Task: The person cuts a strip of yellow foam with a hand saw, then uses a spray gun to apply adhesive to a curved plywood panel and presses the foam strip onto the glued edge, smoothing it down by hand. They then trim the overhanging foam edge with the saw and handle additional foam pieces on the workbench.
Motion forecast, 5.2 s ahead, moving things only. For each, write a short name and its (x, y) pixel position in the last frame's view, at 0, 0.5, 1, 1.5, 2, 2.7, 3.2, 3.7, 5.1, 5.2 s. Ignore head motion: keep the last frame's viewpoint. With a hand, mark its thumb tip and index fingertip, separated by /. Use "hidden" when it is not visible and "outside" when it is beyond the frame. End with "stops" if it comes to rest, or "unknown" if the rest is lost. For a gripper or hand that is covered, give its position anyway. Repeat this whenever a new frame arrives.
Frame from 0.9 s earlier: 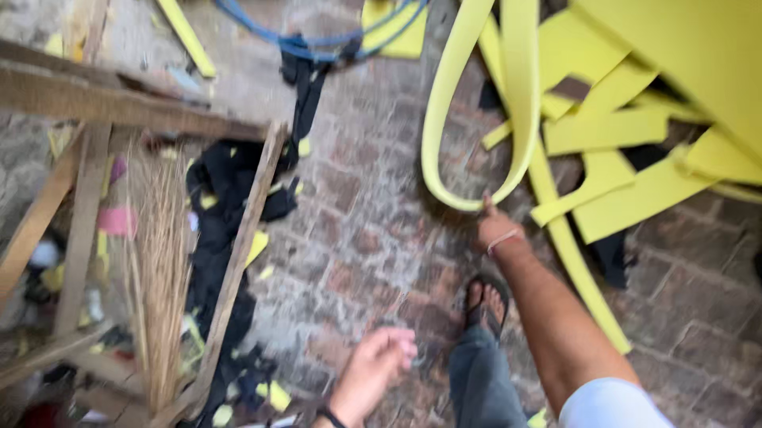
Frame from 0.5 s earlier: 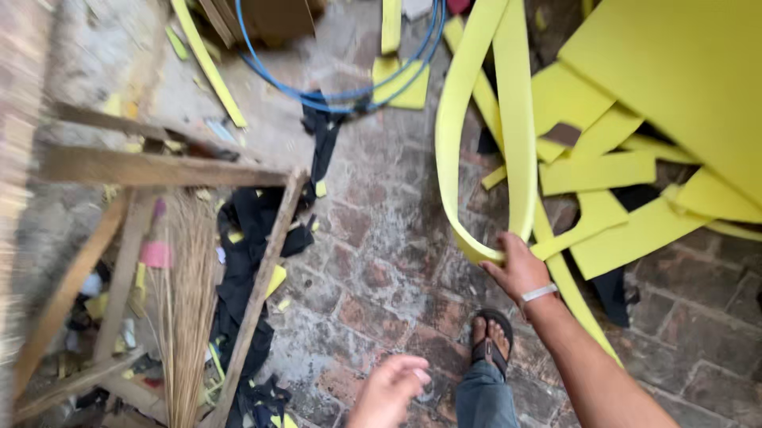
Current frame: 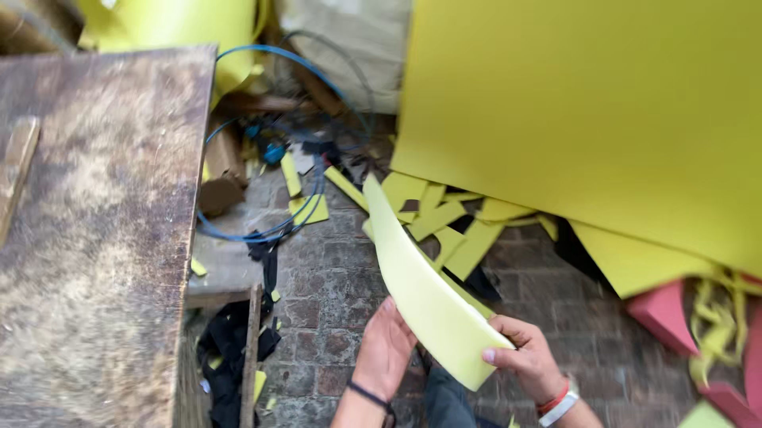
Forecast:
long narrow yellow foam strip: (443, 323) outside outside hidden hidden hidden outside outside outside outside
left hand: (391, 306)/(410, 294) outside outside outside unknown
right hand: (487, 349)/(487, 345) outside unknown

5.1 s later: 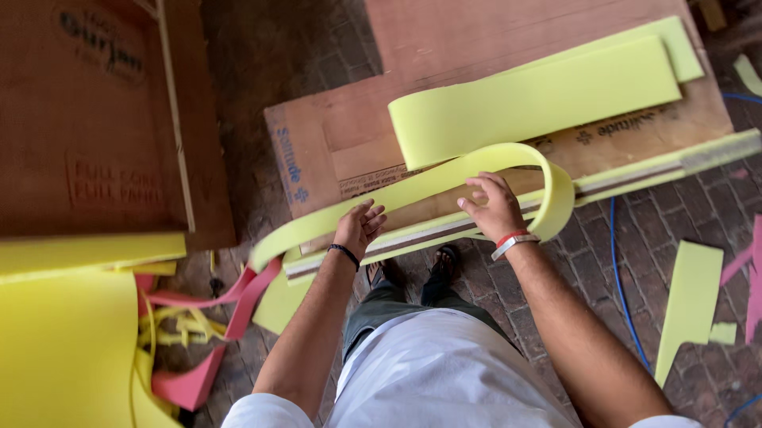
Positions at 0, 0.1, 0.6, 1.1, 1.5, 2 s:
long narrow yellow foam strip: (441, 178) (453, 175) (486, 179) (503, 178) (509, 185) (508, 188)
left hand: (365, 203)/(372, 201) (377, 197)/(384, 196) (441, 208)/(450, 207) (462, 209)/(469, 211) (485, 198)/(487, 200) (514, 232)/(502, 207)
right hand: (460, 204)/(467, 183) (472, 212)/(480, 193) (511, 264)/(522, 252) (543, 261)/(571, 259) (552, 250)/(611, 247) (518, 233)/(523, 231)

